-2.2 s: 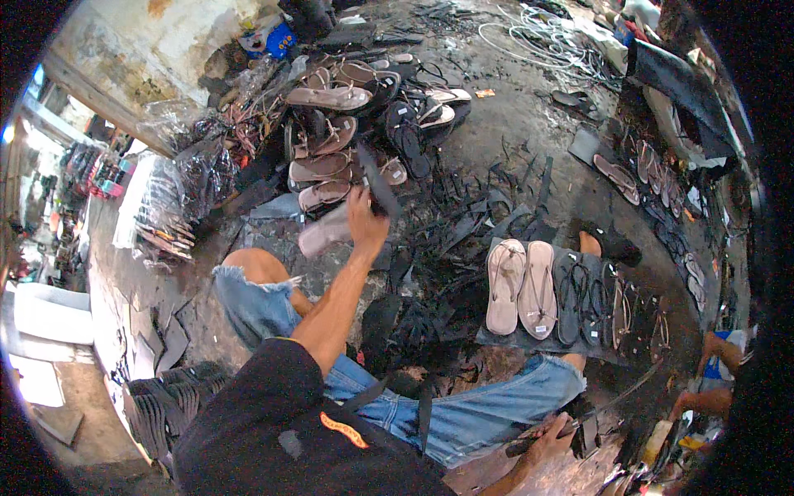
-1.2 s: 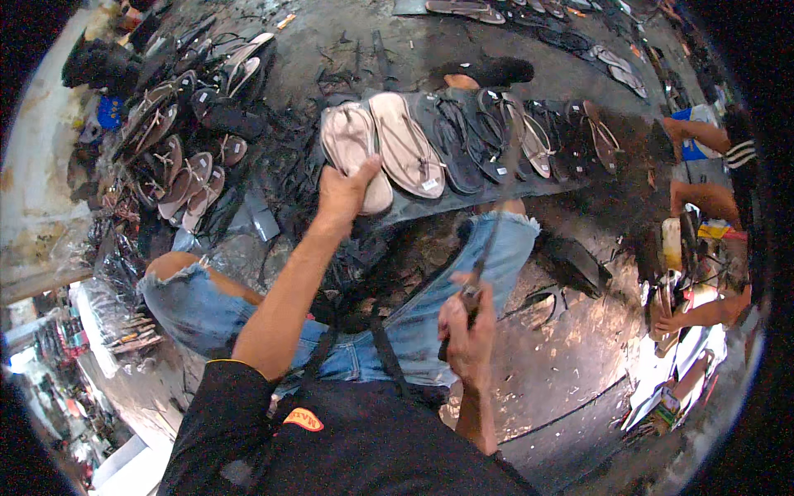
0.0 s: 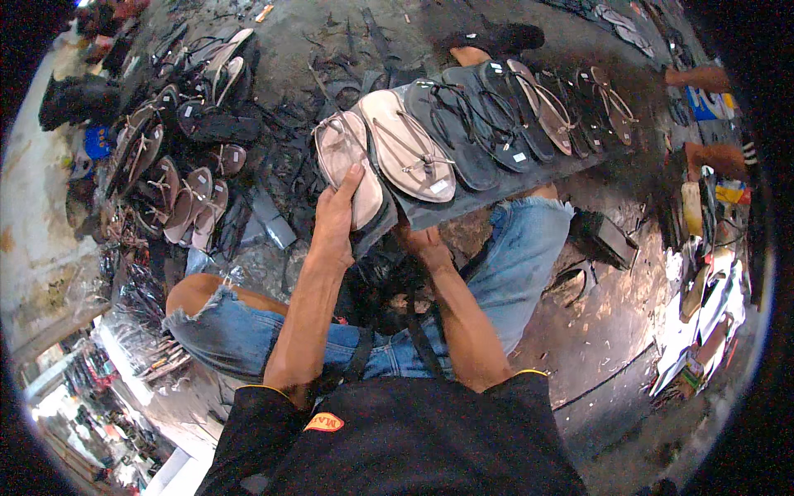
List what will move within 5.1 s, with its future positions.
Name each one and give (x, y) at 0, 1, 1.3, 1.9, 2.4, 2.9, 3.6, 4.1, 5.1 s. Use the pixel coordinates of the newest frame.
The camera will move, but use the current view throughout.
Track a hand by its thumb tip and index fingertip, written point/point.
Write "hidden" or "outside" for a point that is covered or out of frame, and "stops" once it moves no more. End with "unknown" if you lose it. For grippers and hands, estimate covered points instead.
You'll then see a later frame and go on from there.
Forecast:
long knife: (387, 192) (322, 118) (368, 315) (306, 289) (462, 163) (389, 268) (331, 275) (283, 212) (391, 341)
beige thong sandal: (347, 167) (343, 290) (337, 347) (345, 355) (218, 221) (276, 223) (286, 246) (318, 265) (359, 337)
beige thong sandal: (407, 145) (403, 172) stops
left hand: (359, 166)/(371, 173) (279, 272)/(285, 245) (267, 331)/(279, 309) (310, 339)/(311, 311) (207, 291)/(210, 266) (313, 289)/(306, 263) (311, 327)/(312, 312) (333, 350)/(343, 340) (274, 330)/(302, 314)
right hand: (391, 209)/(398, 198) (343, 268)/(351, 245) (433, 373)/(435, 365) (372, 318)/(393, 309) (462, 233)/(443, 228) (437, 340)/(449, 329) (374, 324)/(382, 312) (346, 253)/(352, 252) (437, 390)/(445, 380)

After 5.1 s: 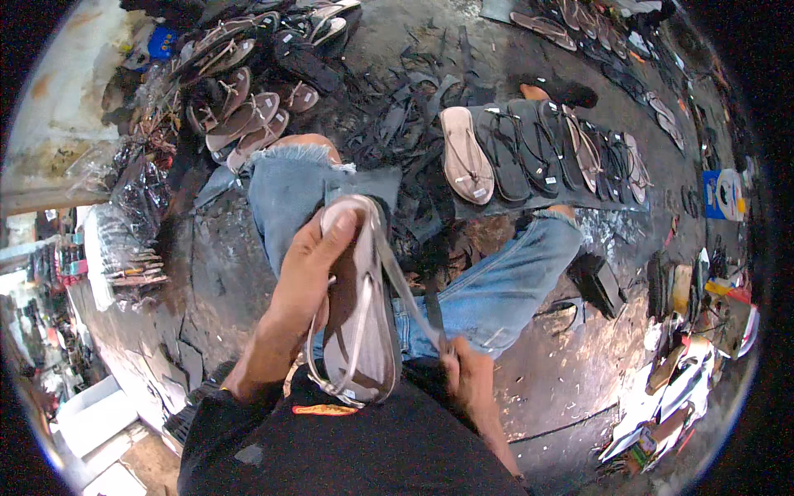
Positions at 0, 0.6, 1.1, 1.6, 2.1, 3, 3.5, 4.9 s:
long knife: (407, 295) (335, 193) (459, 168) (402, 182) (591, 313) (445, 166) (441, 161) (409, 265)
beige thong sandal: (357, 300) (344, 310) (340, 124) (329, 187) (206, 50) stops
beige thong sandal: (466, 155) (466, 155) (466, 155) (466, 155) (466, 155) (440, 110) (444, 112) (356, 280)
left hand: (341, 210)/(365, 213) (372, 222)/(369, 206) (380, 129)/(381, 110) (375, 211)/(377, 191) (418, 159)/(398, 136) (447, 134)/(440, 137) (453, 132)/(444, 137) (344, 189)/(366, 190)
right hand: (438, 355)/(445, 350) (413, 209)/(417, 191) (457, 229)/(463, 223) (470, 268)/(480, 264) (603, 305)/(582, 303) (449, 225)/(457, 230) (438, 186)/(444, 177) (446, 331)/(447, 329)

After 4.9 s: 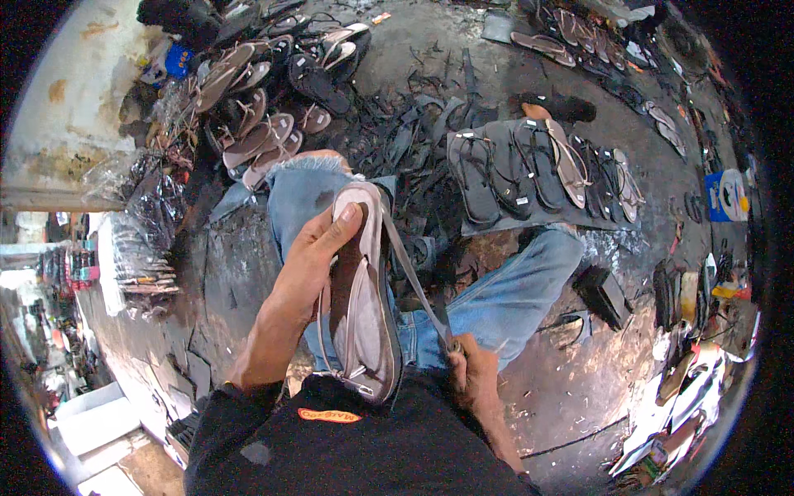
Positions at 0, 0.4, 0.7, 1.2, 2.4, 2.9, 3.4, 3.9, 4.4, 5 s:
long knife: (416, 283) (385, 210) (329, 193) (478, 257) (377, 240) (408, 210) (447, 174) (393, 253) (334, 193) (462, 214)
beige thong sandal: (363, 293) (381, 263) (393, 252) (388, 133) (357, 200) (372, 209) (377, 287) (394, 300) (392, 277) (386, 171)
left hand: (353, 207)/(374, 209) (382, 229)/(383, 220) (396, 237)/(390, 224) (355, 152)/(367, 138) (345, 229)/(351, 231) (359, 254)/(361, 251) (341, 209)/(357, 206) (373, 248)/(381, 244) (374, 231)/(385, 234) (366, 174)/(383, 165)
right hand: (451, 345)/(453, 345) (457, 265)/(459, 254) (417, 193)/(413, 189) (485, 286)/(470, 271) (421, 309)/(429, 311) (437, 136)/(434, 146) (454, 281)/(446, 266) (448, 317)/(455, 309) (421, 220)/(413, 217) (461, 270)/(458, 263)

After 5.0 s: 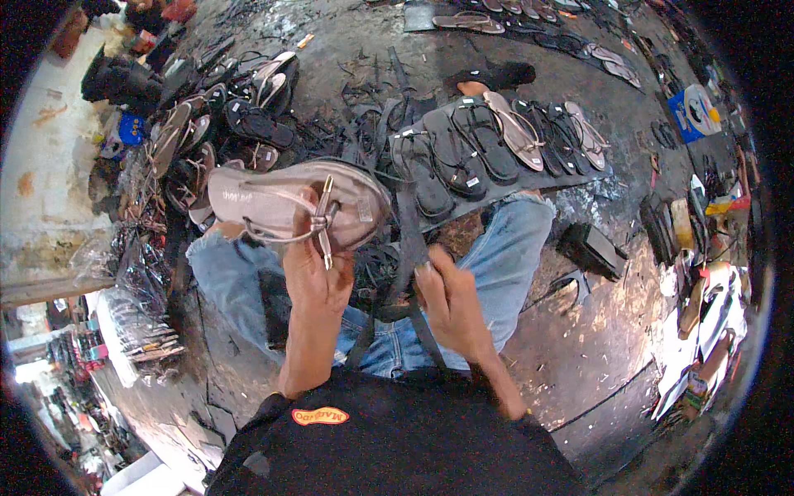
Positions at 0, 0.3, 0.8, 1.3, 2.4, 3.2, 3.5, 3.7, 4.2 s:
long knife: (407, 217) (393, 247) (436, 253) (407, 258) (605, 202) (554, 211) (471, 194) (473, 179) (417, 214)
beige thong sandal: (298, 205) (322, 232) (327, 218) (324, 233) (128, 162) (196, 118) stops
black rubber sheet with sandals: (496, 146) (496, 146) (496, 146) (496, 146) (496, 146) (502, 153) (494, 143) (491, 140) (466, 155)
left hand: (299, 206)/(316, 192) (311, 246)/(328, 229) (312, 227)/(325, 207) (315, 233)/(327, 221) (165, 159)/(178, 149) (444, 177)/(417, 195) (426, 147)/(394, 167) (416, 147)/(394, 168) (380, 165)/(376, 187)
right hand: (418, 271)/(416, 264) (453, 321)/(452, 319) (449, 308)/(444, 316) (450, 325)/(455, 325) (547, 226)/(533, 240) (528, 253)/(526, 244) (464, 256)/(465, 250) (461, 253)/(464, 253) (427, 257)/(433, 269)

